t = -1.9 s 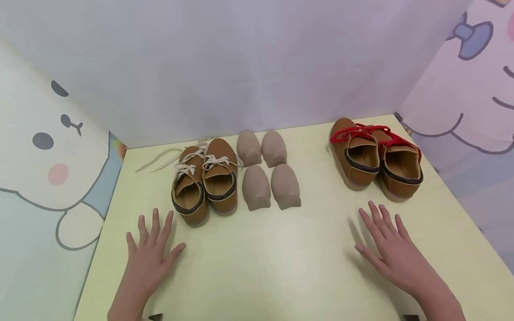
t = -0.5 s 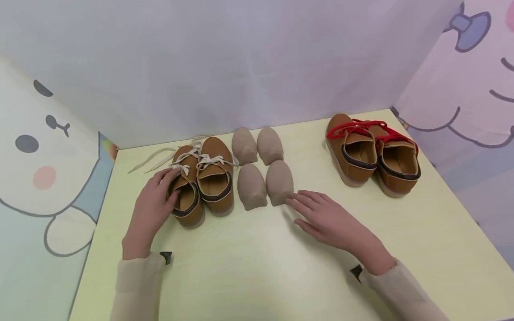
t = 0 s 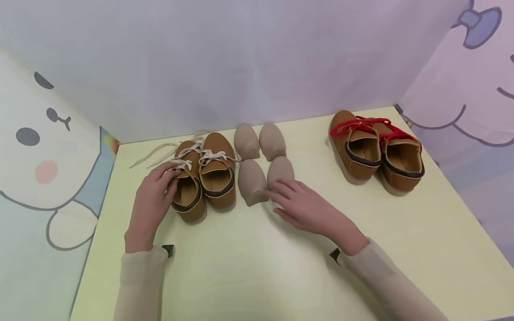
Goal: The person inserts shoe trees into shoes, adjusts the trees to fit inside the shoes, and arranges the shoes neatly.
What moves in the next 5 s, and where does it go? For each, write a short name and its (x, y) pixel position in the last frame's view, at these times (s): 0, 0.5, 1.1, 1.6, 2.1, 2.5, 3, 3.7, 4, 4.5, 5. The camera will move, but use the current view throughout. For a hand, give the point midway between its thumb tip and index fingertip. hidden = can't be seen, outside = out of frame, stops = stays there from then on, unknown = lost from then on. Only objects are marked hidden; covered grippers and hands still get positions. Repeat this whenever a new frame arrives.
beige shoe tree: (252, 182) (252, 182) (247, 181) (246, 182) (241, 179) (229, 184) (209, 194) (188, 204) (184, 206) (181, 202) (173, 207)
right hand: (271, 205) (254, 198) (254, 192) (255, 192) (254, 190) (242, 193) (223, 201) (197, 207) (188, 209) (174, 208) (171, 201)

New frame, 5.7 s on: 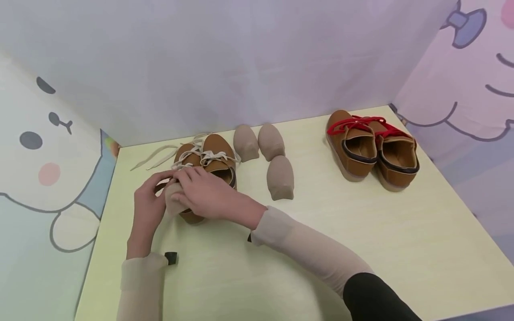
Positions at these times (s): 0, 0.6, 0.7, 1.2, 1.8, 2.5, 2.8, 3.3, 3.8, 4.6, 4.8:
beige shoe tree: (176, 198) (178, 197) (177, 196) (177, 195) (180, 190) (180, 187) (179, 187) (179, 186) (181, 185) hidden hidden
left hand: (170, 176) (166, 200) (164, 199) (167, 198) (171, 195) (170, 193) (170, 194) (169, 195) (171, 196) (170, 190) (173, 180)
right hand: (171, 188) (173, 183) (172, 183) (173, 183) (177, 186) (178, 184) (177, 184) (175, 181) (176, 175) (181, 171) (179, 172)

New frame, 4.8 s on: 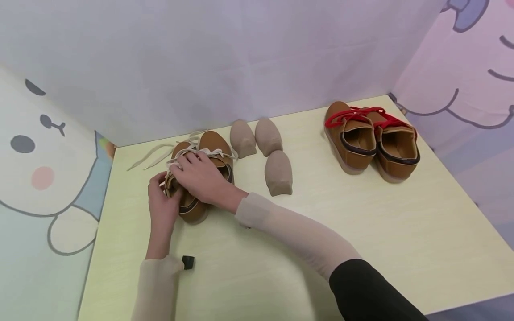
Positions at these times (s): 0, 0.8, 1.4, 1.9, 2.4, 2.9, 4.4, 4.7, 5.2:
left hand: (169, 180) (172, 175) (172, 175) (170, 172) (184, 172) (201, 171) (203, 167) stops
right hand: (174, 171) (176, 175) (176, 177) (194, 175) (215, 170) (232, 168) (269, 179) (269, 181) (267, 183)

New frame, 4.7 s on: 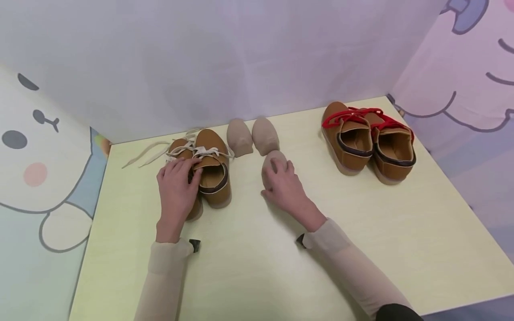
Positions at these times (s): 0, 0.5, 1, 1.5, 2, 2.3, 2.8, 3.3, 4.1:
beige shoe tree: (274, 169) (271, 170) (258, 169) (240, 172) (225, 179) (219, 185) (210, 183) (208, 180) (207, 173)
right hand: (265, 181) (262, 183) (251, 181) (232, 185) (217, 193) (212, 199) (201, 192) (200, 182) (197, 167)

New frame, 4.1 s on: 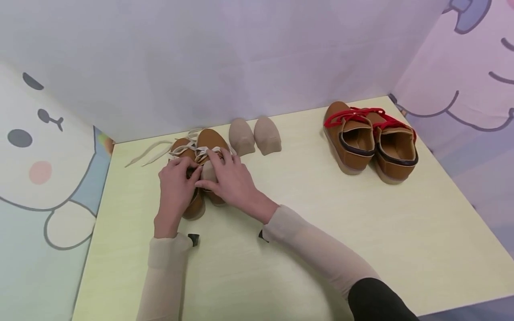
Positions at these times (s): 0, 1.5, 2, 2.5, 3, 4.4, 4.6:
right hand: (199, 166) (212, 164) (213, 164) (215, 157) (216, 158) (230, 152) (234, 152)

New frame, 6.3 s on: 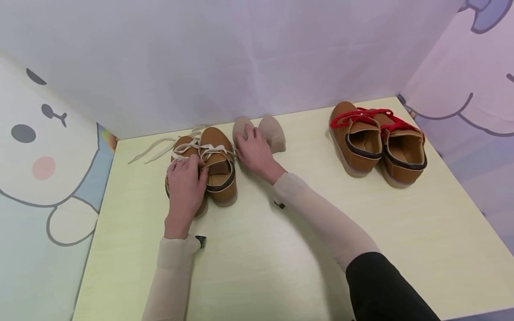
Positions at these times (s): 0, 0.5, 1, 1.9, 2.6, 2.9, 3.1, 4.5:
beige shoe tree: (243, 131) (243, 131) (242, 133) (248, 131) (270, 133) (282, 136) (288, 137) (334, 150)
left hand: (203, 166) (203, 167) (203, 167) (211, 162) (230, 159) (243, 155) (250, 153) (297, 145)
right hand: (237, 142) (239, 142) (240, 142) (249, 136) (274, 137) (290, 141) (295, 143) (345, 153)

